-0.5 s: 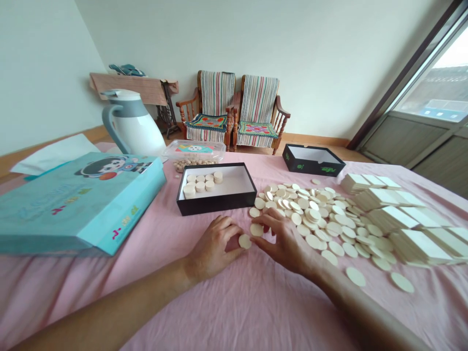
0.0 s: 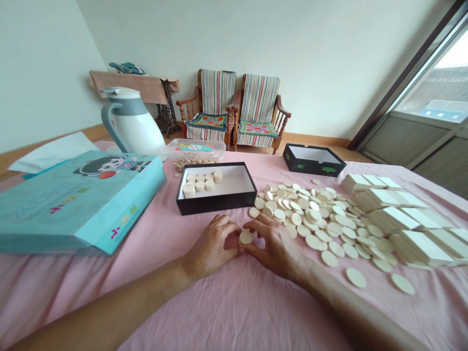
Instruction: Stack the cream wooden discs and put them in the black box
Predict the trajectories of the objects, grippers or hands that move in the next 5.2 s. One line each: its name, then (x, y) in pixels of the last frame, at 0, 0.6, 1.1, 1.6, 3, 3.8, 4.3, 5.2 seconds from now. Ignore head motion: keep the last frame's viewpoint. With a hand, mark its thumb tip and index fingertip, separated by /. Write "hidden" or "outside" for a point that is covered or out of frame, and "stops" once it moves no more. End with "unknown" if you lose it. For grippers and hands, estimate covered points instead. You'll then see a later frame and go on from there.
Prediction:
cream wooden disc: hidden (257, 226) (252, 235) (246, 239) hidden hidden hidden hidden
right hand: (245, 244)/(246, 237) (264, 227)/(252, 227) (255, 243)/(248, 232) (254, 245)/(246, 229) (252, 243)/(248, 233) (272, 223)/(264, 217) (275, 231)/(259, 222) (286, 208)/(283, 203)

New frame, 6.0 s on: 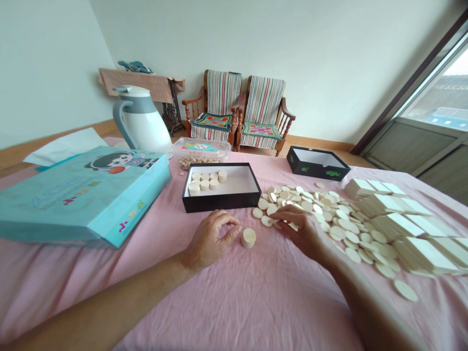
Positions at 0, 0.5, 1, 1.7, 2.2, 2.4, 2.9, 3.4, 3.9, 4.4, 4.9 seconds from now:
cream wooden disc: hidden (277, 274) (268, 257) (258, 229) (250, 235) (250, 235) (250, 235) hidden hidden hidden hidden
right hand: (280, 221)/(270, 220) (281, 256)/(277, 246) (277, 260)/(274, 256) (264, 238)/(258, 226) (268, 224)/(262, 218) (268, 224)/(263, 217) (268, 232)/(266, 228) (286, 223)/(282, 215) (286, 228)/(279, 223) (283, 230)/(275, 226) (285, 227)/(281, 224)

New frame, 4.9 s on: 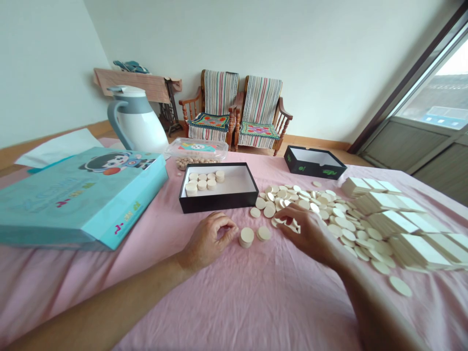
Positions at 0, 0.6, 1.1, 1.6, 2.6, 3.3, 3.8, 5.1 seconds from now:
cream wooden disc: hidden (284, 231) (263, 231) (264, 231) hidden hidden hidden hidden
right hand: (282, 226)/(278, 223) (291, 236)/(284, 233) (266, 234)/(269, 237) (280, 223)/(280, 218) (269, 235)/(260, 223) (269, 238)/(255, 218) (270, 236)/(260, 218) (300, 211)/(299, 209)

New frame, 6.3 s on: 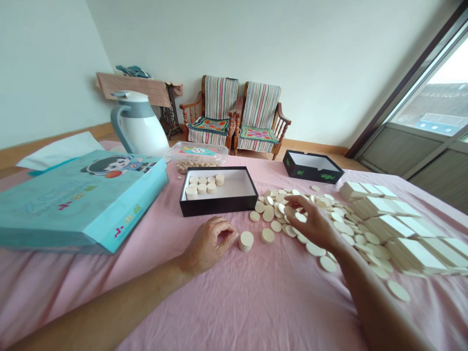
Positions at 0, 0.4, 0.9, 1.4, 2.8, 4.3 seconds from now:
cream wooden disc: (290, 212) (271, 231) (270, 233) (270, 233) hidden hidden
right hand: (289, 214)/(285, 201) (276, 237)/(264, 219) (289, 219)/(283, 212) (282, 229)/(271, 226) (279, 237)/(267, 223) (287, 233)/(277, 232)

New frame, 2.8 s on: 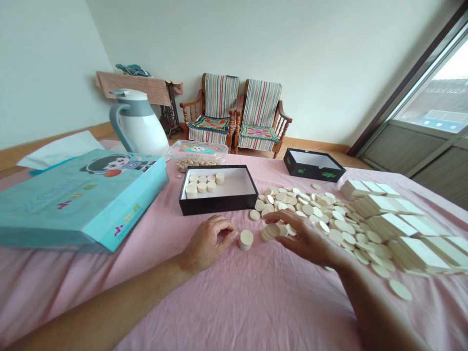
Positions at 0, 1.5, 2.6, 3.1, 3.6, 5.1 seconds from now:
cream wooden disc: hidden hidden hidden (283, 229) (280, 220) (269, 227)
left hand: (236, 232)/(236, 238) (234, 229)/(237, 230) (253, 228)/(264, 240) (224, 222)/(236, 230) (213, 225)/(224, 232) (213, 227)/(225, 233)
right hand: (279, 236)/(267, 222) (287, 232)/(277, 231) (289, 240)/(279, 246) (297, 232)/(279, 228) (280, 227)/(275, 215) (272, 240)/(261, 221)

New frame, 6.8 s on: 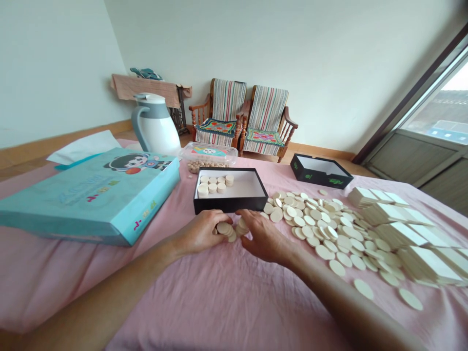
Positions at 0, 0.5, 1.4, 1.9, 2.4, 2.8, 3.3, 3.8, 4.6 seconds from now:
stack of cream wooden discs: (225, 230) (225, 231) (227, 229) (229, 230) (231, 230) (230, 232) (232, 234) (232, 234) (211, 233)
left hand: (227, 237)/(234, 231) (231, 240)/(236, 224) (231, 235)/(231, 226) (240, 237)/(237, 223) (233, 233)/(238, 228) (233, 236)/(235, 235) (234, 241)/(243, 229) (234, 239)/(240, 226) (209, 236)/(212, 230)
right hand: (248, 236)/(237, 218) (257, 241)/(246, 214) (280, 230)/(273, 217) (278, 233)/(271, 220) (278, 233)/(270, 222) (278, 235)/(269, 225) (278, 235)/(269, 225) (278, 234)/(269, 225) (248, 230)/(239, 220)

